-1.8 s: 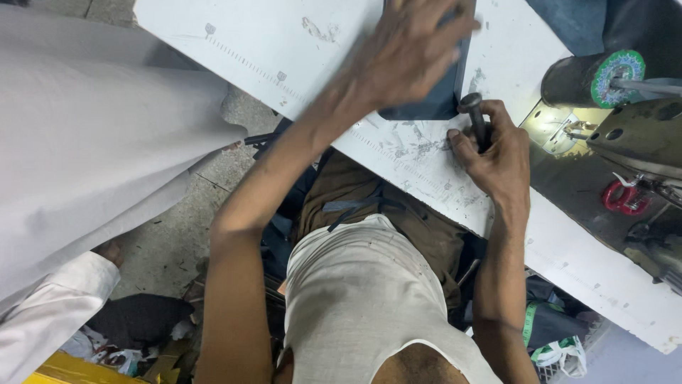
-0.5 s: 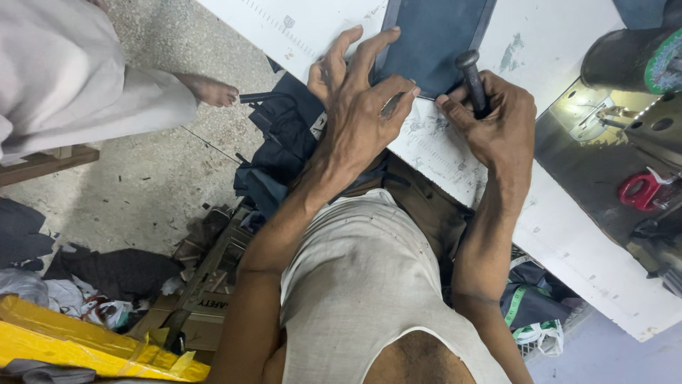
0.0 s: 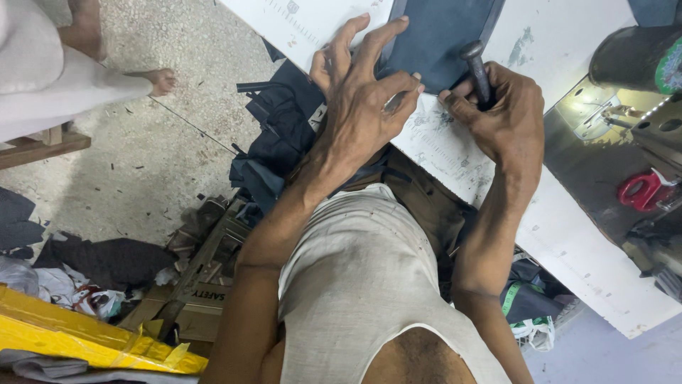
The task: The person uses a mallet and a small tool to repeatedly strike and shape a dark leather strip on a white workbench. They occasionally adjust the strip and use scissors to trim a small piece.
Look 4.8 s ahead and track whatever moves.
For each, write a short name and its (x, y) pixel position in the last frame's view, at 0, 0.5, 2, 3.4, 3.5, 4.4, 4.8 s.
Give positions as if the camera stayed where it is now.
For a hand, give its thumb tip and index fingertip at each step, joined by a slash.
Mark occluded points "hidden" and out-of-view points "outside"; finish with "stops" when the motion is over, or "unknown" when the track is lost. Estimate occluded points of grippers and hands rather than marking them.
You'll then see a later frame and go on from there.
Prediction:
dark metal mallet: (480, 77) (519, 133) (493, 123) (576, 61) stops
dark blue leather piece: (445, 36) (439, 43) (439, 36) (444, 47) (453, 66) (412, 177) (414, 168)
left hand: (415, 95)/(412, 95) (416, 90)/(410, 89) (389, 83)/(383, 79) (411, 164)/(421, 121) (402, 160)/(413, 134) (409, 177)/(406, 159) (413, 165)/(409, 150)
right hand: (444, 100)/(460, 99) (491, 114)/(494, 110) (466, 103)/(472, 97) (541, 88)/(618, 82) (511, 121)/(582, 117) (426, 174)/(436, 163) (426, 161)/(431, 155)

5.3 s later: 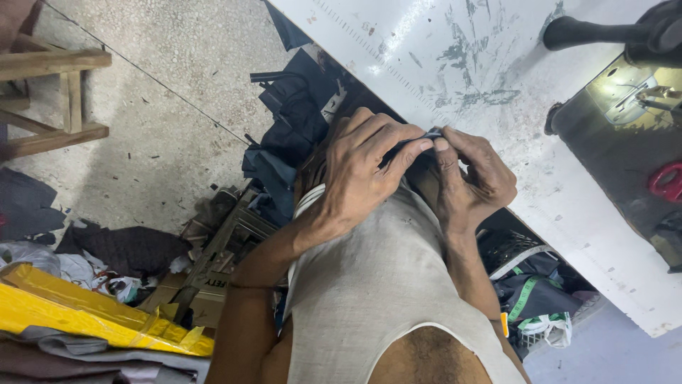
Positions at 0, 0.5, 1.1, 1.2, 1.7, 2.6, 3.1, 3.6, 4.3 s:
dark metal mallet: (605, 33) (605, 33) (605, 33) (605, 33) (605, 33) (605, 33) (605, 33) (605, 33) (526, 118)
dark blue leather piece: (421, 153) (422, 154) (421, 152) (422, 153) (425, 157) (428, 158) (432, 158) (437, 131) (440, 133)
left hand: (425, 146)/(418, 131) (426, 138)/(416, 131) (432, 141)/(426, 128) (430, 140)/(424, 127) (435, 136)/(431, 126) (429, 134)/(440, 122) (451, 139)/(435, 133) (457, 90)/(444, 82) (458, 87)/(446, 80)
right hand: (440, 140)/(450, 131) (437, 131)/(444, 127) (440, 135)/(450, 128) (440, 132)/(448, 126) (445, 129)/(450, 128) (449, 122)/(456, 126) (453, 135)/(458, 136) (568, 80)/(584, 72) (511, 117)/(518, 112)

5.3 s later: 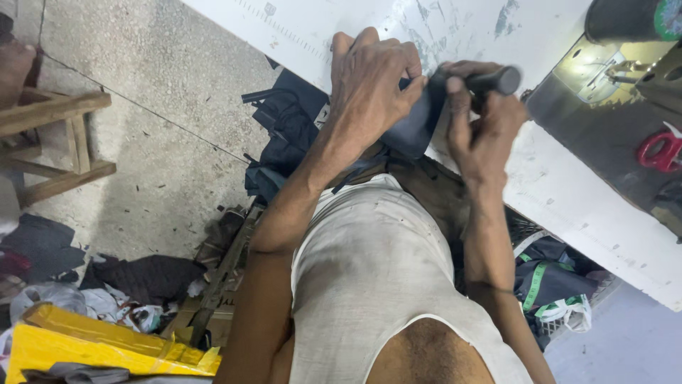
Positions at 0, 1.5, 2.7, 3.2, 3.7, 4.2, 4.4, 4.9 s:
dark metal mallet: (475, 81) (535, 26) stops
dark blue leather piece: (413, 126) (415, 147) (413, 143) (410, 146) (415, 144) (411, 147) (412, 152) (393, 178)
left hand: (423, 82)/(411, 80) (417, 134)/(412, 119) (420, 111)/(416, 100) (422, 110)/(419, 101) (427, 109)/(422, 101) (427, 111)/(424, 104) (420, 111)/(425, 96) (415, 192)/(412, 186)
right hand: (462, 80)/(463, 78) (437, 129)/(447, 118) (435, 105)/(440, 104) (436, 106)/(444, 102) (439, 101)/(443, 102) (439, 104)/(444, 102) (440, 102)/(445, 101) (433, 190)/(439, 187)

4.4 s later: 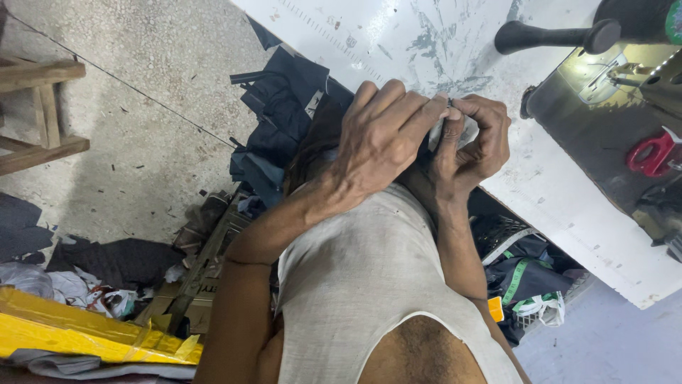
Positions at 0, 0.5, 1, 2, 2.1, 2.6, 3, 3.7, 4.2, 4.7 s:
dark metal mallet: (554, 37) (554, 37) (554, 37) (554, 37) (548, 46) (479, 111) (455, 112) (462, 108) (467, 70) (553, 22)
dark blue leather piece: (420, 155) (400, 180) outside (428, 28) (429, 26) (435, 30) (438, 28) (447, 22) (426, 14) (400, 58)
left hand: (432, 114)/(439, 100) (422, 196)/(419, 190) (481, 43)/(491, 23) (394, 111)/(417, 98) (396, 110)/(416, 97) (395, 109)/(416, 94) (393, 94)/(422, 69) (397, 72)/(424, 30) (368, 56)/(399, 26) (422, 67)/(448, 38)
right hand: (453, 106)/(458, 106) (439, 195)/(447, 193) (569, 45)/(567, 56) (515, 79)/(578, 47) (523, 58)/(546, 39) (481, 114)/(491, 110) (458, 107)/(463, 106) (469, 100)/(469, 98) (451, 73)/(456, 69) (540, 25)/(543, 19)

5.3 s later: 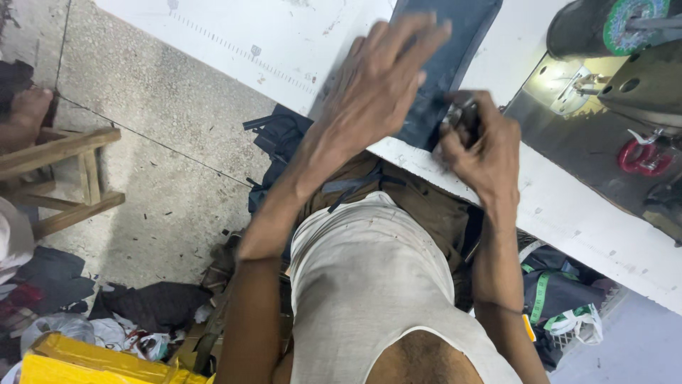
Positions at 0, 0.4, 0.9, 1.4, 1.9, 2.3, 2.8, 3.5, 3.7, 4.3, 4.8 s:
dark metal mallet: (458, 117) (457, 133) (455, 137) (467, 124) (463, 124) (466, 115) (478, 138) (468, 125) (427, 117) (422, 115) (396, 115)
dark blue leather piece: (439, 62) (419, 70) (417, 71) (421, 74) (421, 76) (420, 76) (417, 71) (402, 75) (398, 73) (392, 68) (390, 67)
left hand: (416, 85)/(429, 39) (389, 163)/(399, 122) (420, 123)/(397, 108) (419, 111)/(396, 103) (415, 113)/(396, 106) (414, 110)/(401, 99) (410, 106)/(397, 93) (383, 112)/(372, 101) (378, 112)/(371, 98) (360, 106)/(347, 100) (357, 104)/(347, 95)
right hand: (457, 124)/(458, 97) (440, 136)/(443, 114) (428, 143)/(447, 121) (439, 122)/(452, 130) (436, 125)/(450, 129) (441, 119)/(455, 119) (453, 139)/(459, 125) (448, 125)/(454, 116) (421, 122)/(428, 116) (409, 113)/(415, 107) (387, 111)/(390, 106)

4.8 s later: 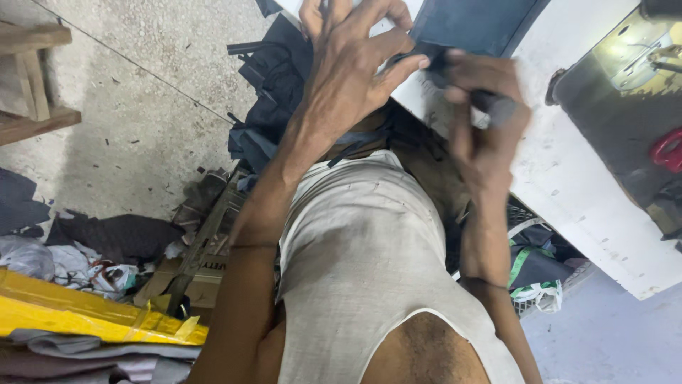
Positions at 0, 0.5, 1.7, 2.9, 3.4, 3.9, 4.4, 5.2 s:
dark metal mallet: (472, 94) (536, 109) (485, 110) (537, 95) (548, 118) (662, 122) (511, 55) outside
dark blue leather piece: (473, 26) (478, 24) (474, 28) (493, 21) (467, 11) (441, 1) (435, 10) (434, 5)
left hand: (417, 66)/(407, 52) (406, 60)/(402, 55) (402, 54)/(401, 41) (390, 107)/(416, 65) unknown
right hand: (463, 86)/(469, 81) (486, 95)/(501, 83) (451, 88)/(466, 80) (541, 89)/(514, 83) (547, 100)/(519, 105) (662, 125)/(654, 100) (485, 59)/(492, 55) outside

